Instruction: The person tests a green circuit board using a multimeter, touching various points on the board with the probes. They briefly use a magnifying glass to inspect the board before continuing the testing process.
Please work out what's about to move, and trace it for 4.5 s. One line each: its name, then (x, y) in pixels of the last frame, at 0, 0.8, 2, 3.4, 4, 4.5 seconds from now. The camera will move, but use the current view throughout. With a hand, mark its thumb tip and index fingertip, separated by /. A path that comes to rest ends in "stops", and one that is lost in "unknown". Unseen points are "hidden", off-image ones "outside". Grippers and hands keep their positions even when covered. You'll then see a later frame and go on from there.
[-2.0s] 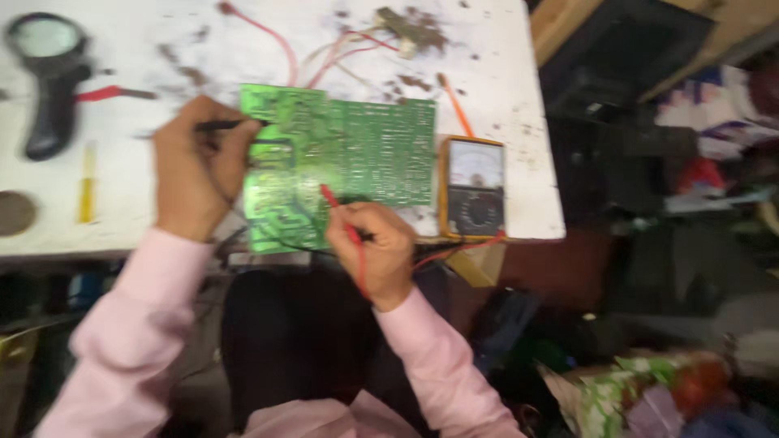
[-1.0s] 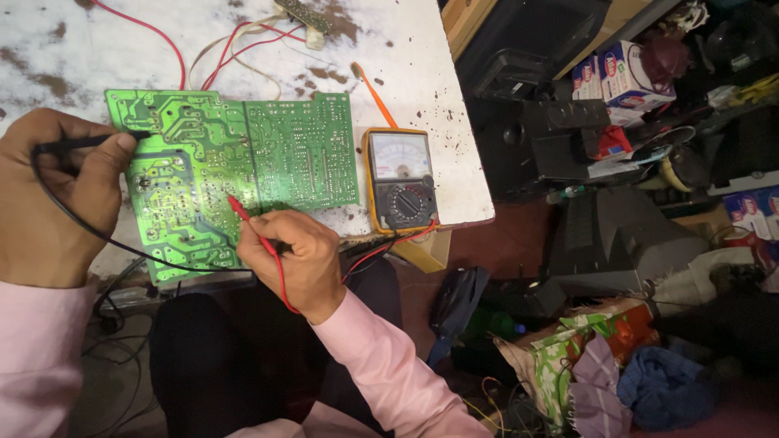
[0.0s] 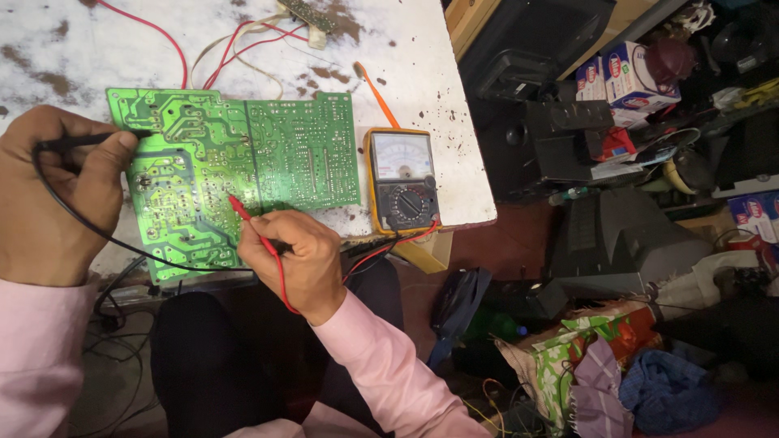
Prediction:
red multimeter probe: (247, 218) (242, 215) (267, 220) (276, 210) (273, 203) (282, 204)
black multimeter probe: (97, 139) (92, 135) (138, 151) (145, 147) (141, 153) (154, 154)
left hand: (126, 133)/(112, 136) (121, 128)/(106, 135) (163, 147)/(152, 156) (169, 145)/(158, 154) (164, 150)/(155, 158) (178, 152)/(169, 161)
right hand: (245, 227)/(257, 225) (241, 223)/(254, 223) (268, 226)/(280, 230) (276, 214)/(288, 218) (271, 208)/(281, 213) (281, 208)/(290, 211)

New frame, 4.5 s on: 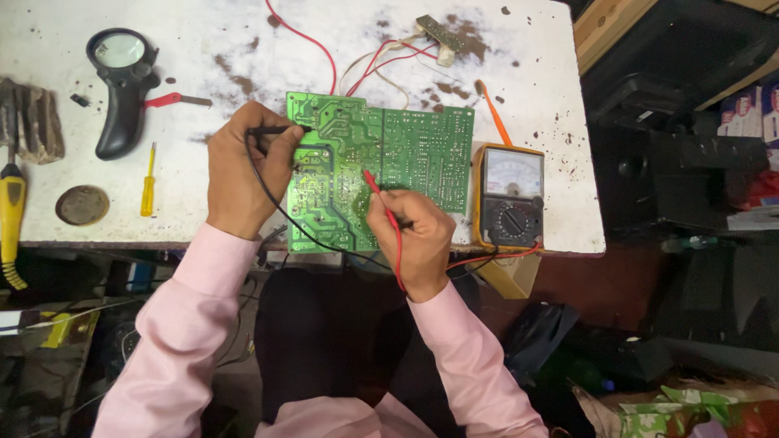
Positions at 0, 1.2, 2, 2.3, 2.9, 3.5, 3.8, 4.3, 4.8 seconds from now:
red multimeter probe: (379, 193) (395, 187) (394, 180) (395, 179) (394, 181) (406, 183) (421, 191) (435, 188) (433, 180)
black multimeter probe: (278, 129) (277, 128) (278, 128) (280, 127) (278, 129) (288, 130) (294, 130) (294, 128) (291, 124)
left hand: (296, 129)/(288, 137) (296, 128)/(288, 134) (296, 127)/(288, 133) (298, 128)/(290, 134) (297, 129)/(288, 135) (308, 129)/(297, 136) (314, 130)/(305, 137) (316, 130)/(308, 133) (312, 127)/(305, 129)
right hand: (376, 197)/(384, 202) (391, 193)/(397, 198) (392, 185)/(396, 192) (393, 185)/(400, 193) (392, 186)/(401, 199) (404, 189)/(411, 195) (420, 194)/(426, 199) (434, 193)/(441, 194) (431, 188)/(441, 188)

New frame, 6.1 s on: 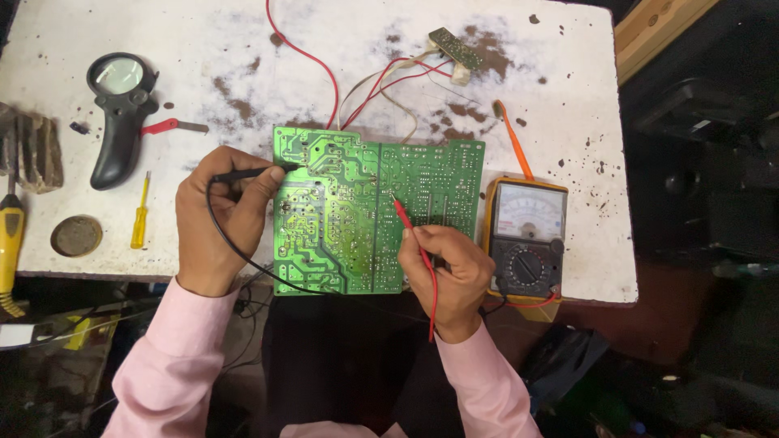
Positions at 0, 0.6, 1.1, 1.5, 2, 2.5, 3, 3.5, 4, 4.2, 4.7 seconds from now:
red multimeter probe: (409, 225) (393, 223) (391, 218) (416, 217) (401, 222) (396, 209) (394, 206) (396, 204) stops
black multimeter probe: (252, 173) (236, 169) (233, 166) (232, 163) (228, 160) (234, 156) (237, 154) (241, 154) (233, 150) (232, 150) (224, 152)
left hand: (277, 173)/(272, 175) (261, 170)/(254, 173) (258, 166)/(251, 170) (259, 162)/(252, 167) (256, 160)/(248, 162) (260, 156)/(252, 158) (262, 155)/(256, 159) (267, 153)/(259, 157) (258, 150)/(251, 153) stops
right hand: (408, 233)/(416, 234) (392, 231)/(401, 235) (392, 226)/(401, 228) (415, 225)/(423, 231) (403, 233)/(411, 235) (396, 220)/(405, 217) (394, 214)/(403, 215) (398, 213)/(407, 214) (391, 210)/(400, 209) stops

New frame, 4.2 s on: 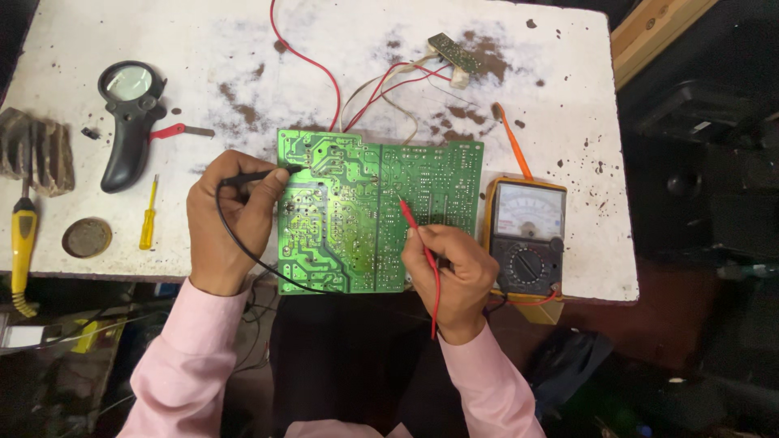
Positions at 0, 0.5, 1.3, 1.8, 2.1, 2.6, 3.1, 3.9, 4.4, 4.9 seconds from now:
red multimeter probe: (414, 225) (413, 223) (414, 233) (413, 238) (411, 239) (416, 240) (422, 245) (427, 250) (426, 250) (443, 248)
black multimeter probe: (260, 175) (254, 178) (281, 183) (286, 187) (287, 188) (293, 192) (296, 194) stops
left hand: (284, 175)/(277, 177) (282, 174)/(275, 176) (305, 182)/(299, 187) (310, 187)/(301, 191) (311, 188)/(304, 191) (316, 191)/(309, 195) (318, 192)/(312, 198) (319, 192)/(313, 196) (318, 193)/(313, 196) (325, 193)/(318, 197)
right hand: (414, 232)/(421, 236) (411, 231)/(420, 231) (415, 241)/(422, 242) (413, 247)/(422, 247) (412, 247)/(421, 247) (416, 249)/(424, 249) (424, 253)/(433, 255) (427, 257)/(436, 259) (426, 255)/(435, 259) (443, 254)/(449, 257)

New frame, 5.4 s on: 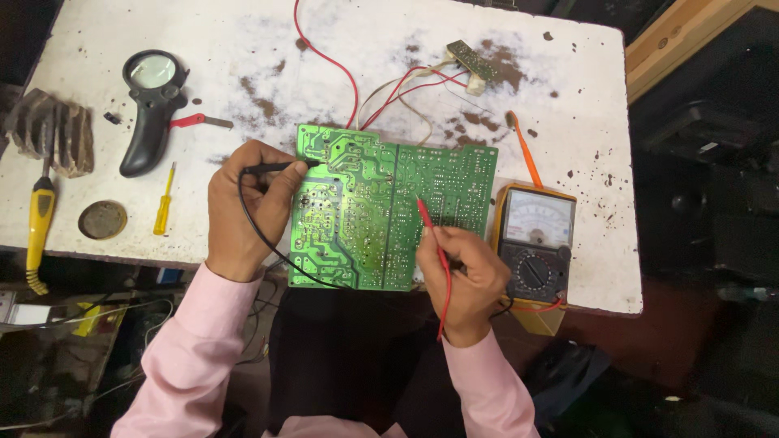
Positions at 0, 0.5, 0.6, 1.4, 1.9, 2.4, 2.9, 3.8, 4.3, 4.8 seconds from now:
red multimeter probe: (430, 225) (426, 219) (428, 217) (418, 210) (416, 212) (417, 211) (427, 205) (425, 205) (427, 203) (433, 205)
right hand: (428, 232)/(433, 235) (425, 223)/(431, 228) (427, 222)/(433, 225) (417, 218)/(426, 217) (411, 220)/(420, 220) (412, 219)/(420, 220) (424, 210)/(430, 215) (422, 211)/(431, 212) (424, 208)/(432, 211) (433, 213)/(439, 212)

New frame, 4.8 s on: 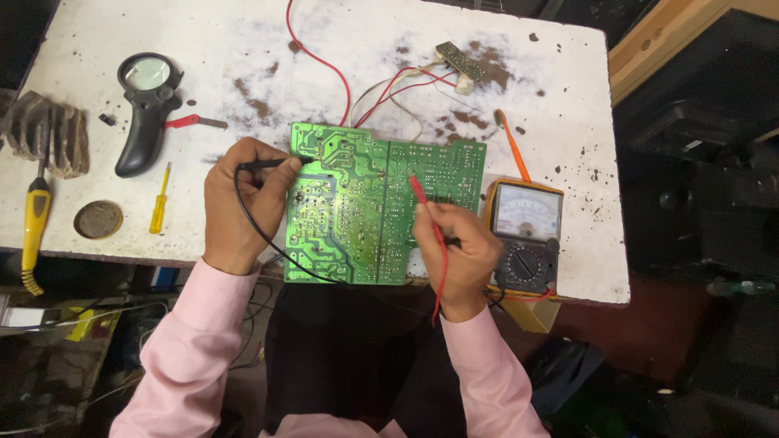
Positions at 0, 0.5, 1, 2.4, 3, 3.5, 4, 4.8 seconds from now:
red multimeter probe: (424, 202) (437, 230) (425, 249) (409, 224) (409, 223) (412, 222) (414, 223) (413, 238)
right hand: (424, 209)/(429, 208) (437, 240)/(447, 239) (422, 259)/(434, 254) (405, 230)/(415, 232) (407, 228)/(416, 230) (409, 226)/(416, 231) (412, 228)/(419, 232) (412, 243)/(419, 247)

